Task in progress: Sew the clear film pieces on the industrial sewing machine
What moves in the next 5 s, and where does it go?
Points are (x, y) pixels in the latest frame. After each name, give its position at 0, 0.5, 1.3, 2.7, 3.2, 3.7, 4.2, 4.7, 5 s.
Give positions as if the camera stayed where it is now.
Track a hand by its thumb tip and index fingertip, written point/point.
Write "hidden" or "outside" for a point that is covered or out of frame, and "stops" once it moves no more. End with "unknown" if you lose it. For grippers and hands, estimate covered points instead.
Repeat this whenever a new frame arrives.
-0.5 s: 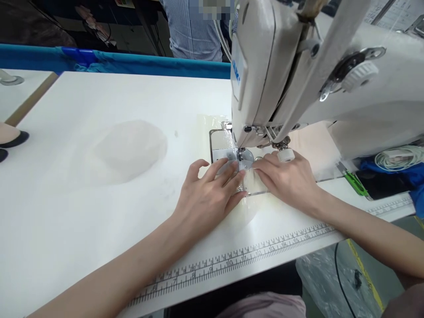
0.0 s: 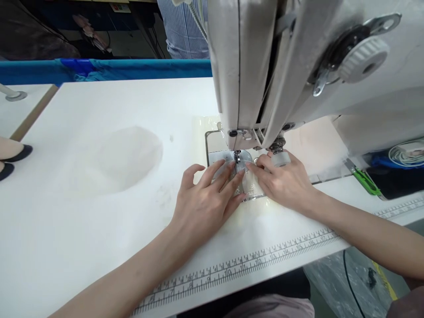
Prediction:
sheer translucent film piece: (246, 180) (243, 180) (245, 180) (245, 184) (243, 200) (243, 178) (247, 196) (245, 193) (244, 183)
left hand: (241, 191)/(245, 173) (242, 192)/(245, 173) (241, 190)/(243, 172) (240, 194)/(241, 177) (210, 224)/(228, 219) (237, 183)/(237, 192) (244, 202)/(246, 196) (232, 205)/(248, 192) (233, 195)/(246, 184)
right hand: (260, 170)/(252, 168) (261, 170)/(253, 168) (263, 169)/(254, 167) (263, 143)/(259, 147) (255, 192)/(255, 197) (256, 177)/(249, 175) (256, 189)/(255, 194) (256, 190)/(253, 196) (255, 181)/(250, 186)

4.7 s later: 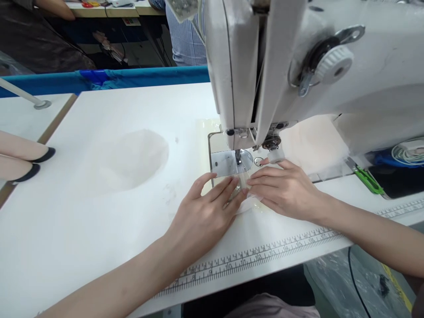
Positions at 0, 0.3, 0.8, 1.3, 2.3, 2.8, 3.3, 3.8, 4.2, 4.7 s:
sheer translucent film piece: (245, 190) (245, 181) (240, 175) (245, 181) (242, 171) (241, 168) (241, 166) (240, 163) (237, 170) (242, 171)
left hand: (233, 201)/(248, 190) (234, 192)/(246, 182) (236, 181)/(242, 170) (236, 194)/(248, 182) (234, 183)/(244, 173) (234, 179)/(243, 170) (233, 176)/(242, 169) (231, 175)/(238, 161) (223, 176)/(228, 172) (237, 188)/(242, 175)
right hand: (256, 187)/(253, 194) (254, 179)/(250, 184) (252, 169)/(246, 169) (252, 178)/(251, 184) (252, 171)/(248, 175) (255, 164)/(246, 168) (256, 161)/(247, 165) (259, 159)/(250, 164) (259, 168)/(247, 171) (260, 175)/(249, 174)

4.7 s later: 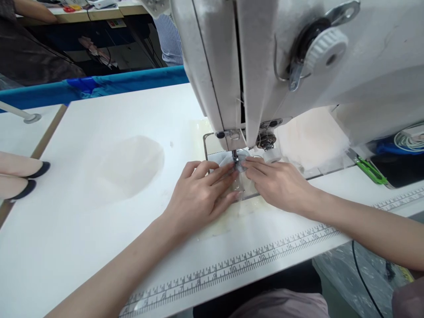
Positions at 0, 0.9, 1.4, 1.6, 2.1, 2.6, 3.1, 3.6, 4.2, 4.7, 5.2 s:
sheer translucent film piece: (240, 171) (240, 172) (239, 177) (239, 177) (239, 174) (239, 172) (238, 170) (237, 169) (237, 167) (236, 163) (236, 161)
left hand: (236, 190)/(240, 175) (247, 198)/(243, 173) (234, 196)/(239, 187) (237, 196)/(242, 181) (235, 199)/(241, 184) (234, 192)/(242, 177) (232, 190)/(241, 175) (239, 195)/(239, 177) (244, 195)/(237, 172) (241, 185)/(234, 160) (237, 180)/(229, 157)
right hand: (259, 174)/(248, 174) (258, 171)/(244, 167) (250, 207)/(243, 180) (253, 184)/(247, 184) (251, 190)/(249, 192) (252, 182)/(246, 184) (251, 180)/(245, 180) (250, 184)/(244, 181) (245, 182)/(242, 174) (246, 176)/(241, 166) (253, 170)/(248, 162)

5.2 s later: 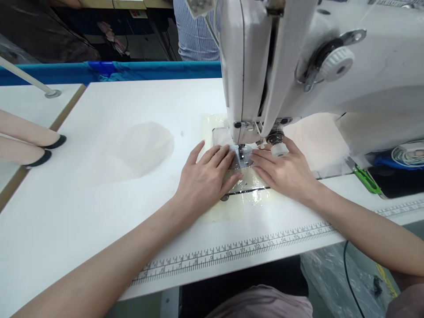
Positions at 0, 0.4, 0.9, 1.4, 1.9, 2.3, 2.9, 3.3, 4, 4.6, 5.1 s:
sheer translucent film piece: (241, 155) (236, 199) (235, 192) (236, 187) (236, 189) (237, 187) (236, 187) (236, 186) (238, 191) (239, 200) (237, 191)
left hand: (240, 173)/(235, 151) (238, 196)/(257, 183) (229, 176)/(225, 175) (224, 178)/(233, 167) (242, 186)/(232, 187) (241, 183)/(246, 182) (240, 182)/(239, 186) (239, 181)/(238, 186) (247, 190)/(240, 184) (243, 194)/(253, 186) (240, 190)/(235, 195)
right hand: (257, 165)/(252, 158) (260, 164)/(254, 159) (250, 192)/(251, 193) (252, 192)/(244, 176) (248, 184)/(247, 178) (251, 182)/(246, 180) (253, 182)/(245, 182) (251, 182)/(245, 183) (252, 185)/(249, 188) (254, 201)/(255, 204) (250, 184)/(248, 187)

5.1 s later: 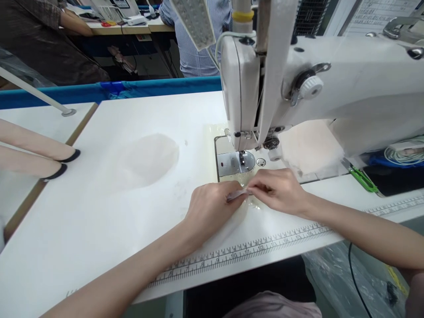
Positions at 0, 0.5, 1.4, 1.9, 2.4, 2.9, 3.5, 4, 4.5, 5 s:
sheer translucent film piece: (240, 194) (244, 191) (244, 188) (244, 186) (245, 180) (244, 172) (247, 184) (247, 177) (244, 169) (244, 173)
left hand: (242, 193)/(238, 198) (241, 195)/(255, 183) (243, 183)/(249, 170) (243, 181)/(247, 169) (245, 190)/(244, 177) (234, 172)/(239, 181) (239, 192)/(249, 183) (236, 187)/(250, 177) (234, 179)/(246, 170) (234, 183)/(248, 174)
right hand: (251, 187)/(250, 189) (251, 171)/(252, 175) (261, 172)/(251, 168) (260, 171)/(251, 167) (258, 173)/(248, 172) (256, 168)/(249, 168) (256, 178)/(255, 182) (256, 173)/(253, 178) (253, 170)/(248, 170) (251, 176)/(248, 170)

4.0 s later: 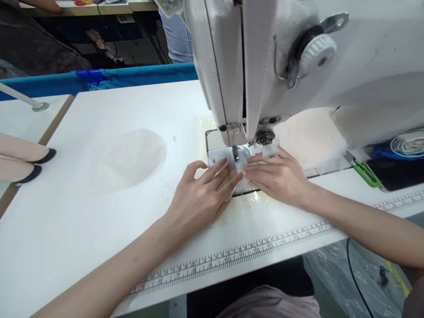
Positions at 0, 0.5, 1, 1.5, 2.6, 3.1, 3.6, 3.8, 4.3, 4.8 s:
sheer translucent film piece: (241, 176) (237, 167) (238, 171) (237, 169) (230, 170) (236, 165) (239, 163) (239, 164) (240, 165) (238, 171)
left hand: (229, 187)/(244, 175) (227, 179)/(240, 168) (227, 183)/(242, 173) (226, 178)/(240, 169) (217, 172)/(232, 164) (222, 174)/(236, 164) (225, 176)/(239, 165) (226, 177)/(240, 165) (226, 175)/(239, 165) (225, 184)/(239, 171)
right hand: (251, 171)/(248, 176) (248, 168)/(243, 168) (246, 174)/(242, 167) (245, 172)/(244, 164) (249, 180)/(234, 178) (256, 170)/(246, 168) (259, 166)/(244, 158) (259, 166)/(245, 157) (257, 167)/(245, 159) (252, 183)/(243, 177)

